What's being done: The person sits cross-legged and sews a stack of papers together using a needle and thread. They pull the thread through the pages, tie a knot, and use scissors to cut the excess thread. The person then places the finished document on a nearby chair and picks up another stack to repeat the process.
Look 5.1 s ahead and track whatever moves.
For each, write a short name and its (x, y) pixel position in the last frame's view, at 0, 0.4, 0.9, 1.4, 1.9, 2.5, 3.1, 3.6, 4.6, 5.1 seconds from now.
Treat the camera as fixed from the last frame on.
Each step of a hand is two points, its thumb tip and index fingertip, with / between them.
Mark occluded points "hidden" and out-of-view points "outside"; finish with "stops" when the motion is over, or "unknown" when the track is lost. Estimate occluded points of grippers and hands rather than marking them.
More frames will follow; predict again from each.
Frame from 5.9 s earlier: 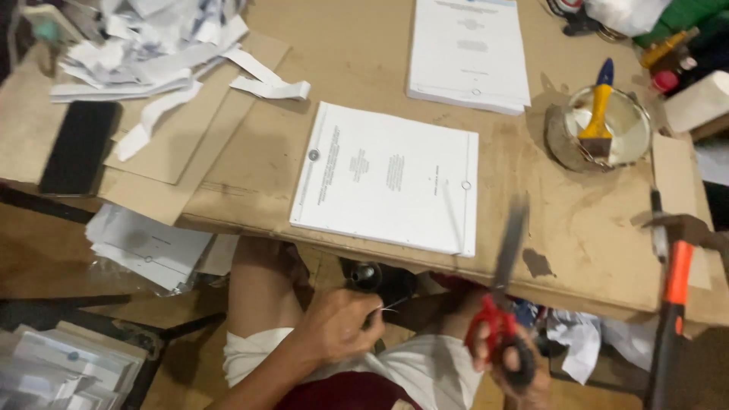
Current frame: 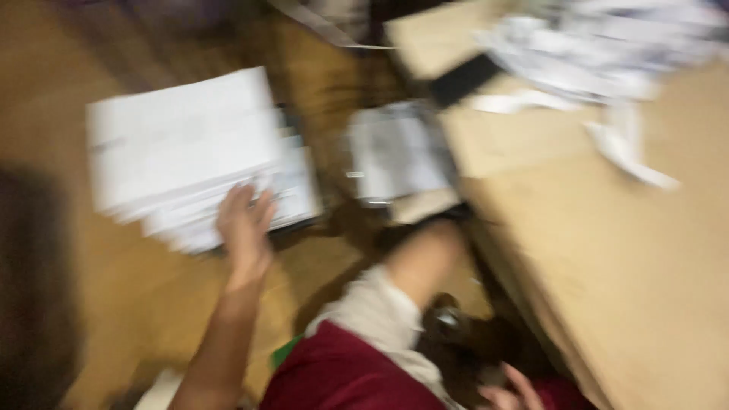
white thread: hidden hidden (440, 294) (439, 317) (438, 341) (504, 364) (514, 373) (511, 388) hidden hidden
left hand: (245, 193)/(238, 185) (467, 293)/(476, 281) (431, 292)/(436, 281) (439, 302)/(442, 295) (424, 307)/(424, 309) (492, 355)/(484, 358) (472, 297)/(473, 304) (478, 296)/(483, 299) outside outside
right hand: (496, 393)/(502, 366) outside/(521, 402) outside/(510, 406) (449, 325)/(455, 299) (469, 351)/(470, 344) (513, 387)/(517, 381) outside outside outside unknown

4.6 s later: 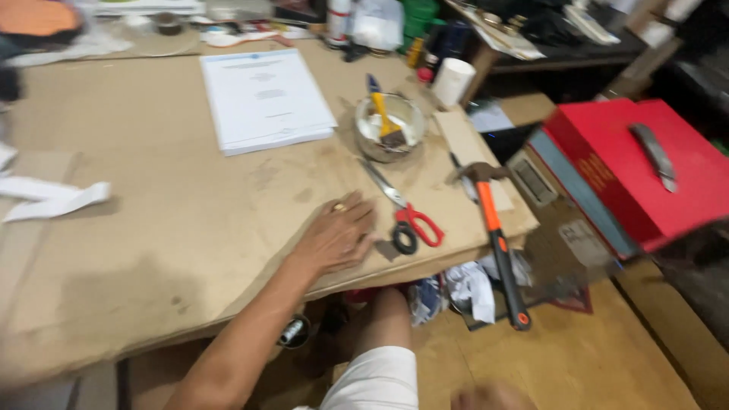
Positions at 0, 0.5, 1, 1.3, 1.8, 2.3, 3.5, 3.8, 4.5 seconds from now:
long sewing needle: hidden hidden (319, 308) (312, 320) (301, 342) (298, 343) (297, 349) (297, 350) (304, 339)
white thread: hidden hidden hidden hidden (286, 333) (279, 339) (282, 349) hidden hidden
left hand: (375, 237)/(372, 222) (343, 283)/(342, 265) (300, 301)/(312, 295) (291, 343)/(297, 330) (285, 361)/(288, 344) (283, 362)/(287, 348) (275, 364)/(280, 349) stops

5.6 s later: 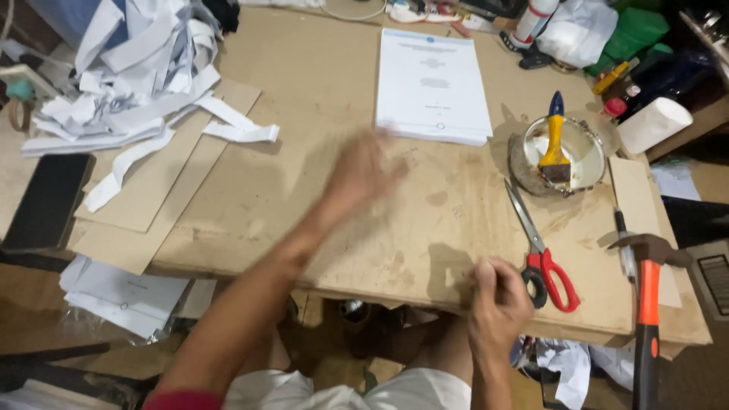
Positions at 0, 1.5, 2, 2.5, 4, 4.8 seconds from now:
printed paper stack with blue header: (433, 85) (371, 157) (370, 258) (383, 254) (369, 246) (349, 251)
long sewing needle: hidden (475, 258) outside (493, 322) hidden (348, 303)
left hand: (409, 161)/(391, 133) (347, 190)/(325, 183) (408, 329)/(423, 320) (342, 315)/(330, 244) (312, 313)/(297, 289) (300, 306)/(292, 308)
right hand: (487, 263)/(482, 265) (511, 260)/(507, 258) outside/(555, 407) (510, 319)/(495, 329) (475, 301)/(469, 310) (368, 293)/(370, 290)

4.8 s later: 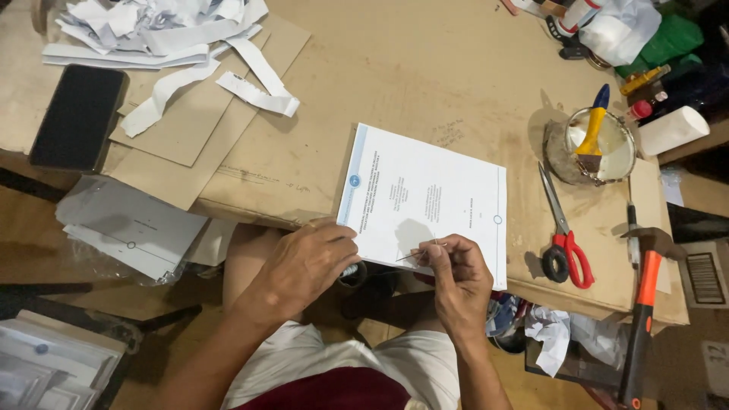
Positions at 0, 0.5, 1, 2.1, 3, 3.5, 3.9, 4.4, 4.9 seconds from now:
printed paper stack with blue header: (424, 205) (423, 204) (422, 205) (424, 208) (441, 210) (457, 214) (457, 213) (460, 214) (453, 217)
long sewing needle: (412, 255) (399, 262) hidden hidden hidden (413, 285) (412, 281) (411, 288) (426, 248)
white thread: (439, 243) hidden hidden (391, 293) (391, 309) (391, 319) (392, 334) (401, 326) hidden
left hand: (357, 254)/(350, 256) (359, 256)/(351, 255) (360, 271)/(364, 260) (355, 331)/(350, 329) (351, 247)/(361, 240) (405, 264)/(399, 248) (406, 266)/(399, 249) (407, 270)/(409, 261) (402, 270)/(411, 269)
right hand: (435, 248)/(435, 245) (405, 267)/(406, 256) (399, 271)/(395, 260) (375, 334)/(361, 319) unknown

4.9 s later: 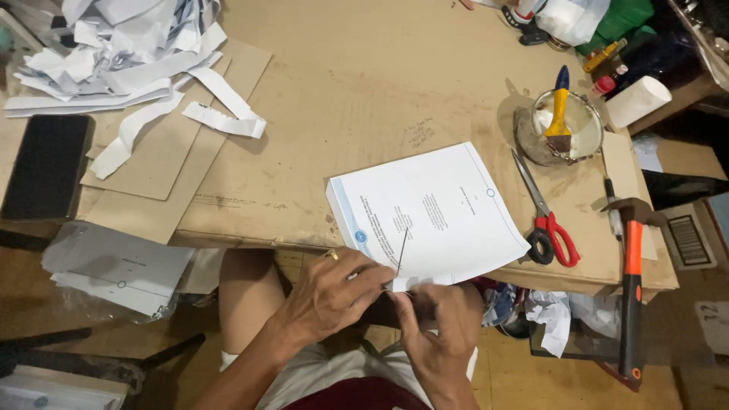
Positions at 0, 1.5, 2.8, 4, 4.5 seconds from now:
printed paper stack with blue header: (424, 216) (392, 211) stops
long sewing needle: (402, 251) (597, 249) (426, 274) hidden (414, 302)
white thread: hidden (497, 292) (455, 268) (415, 287) (420, 281)
left hand: (381, 275)/(388, 274) (293, 255)/(301, 254) (403, 285)/(396, 276) (384, 264)/(398, 270) (385, 267)/(398, 271)
right hand: (392, 298)/(412, 287) (583, 273)/(599, 239) (441, 265)/(434, 260) (412, 298)/(405, 288) (410, 305)/(401, 299)

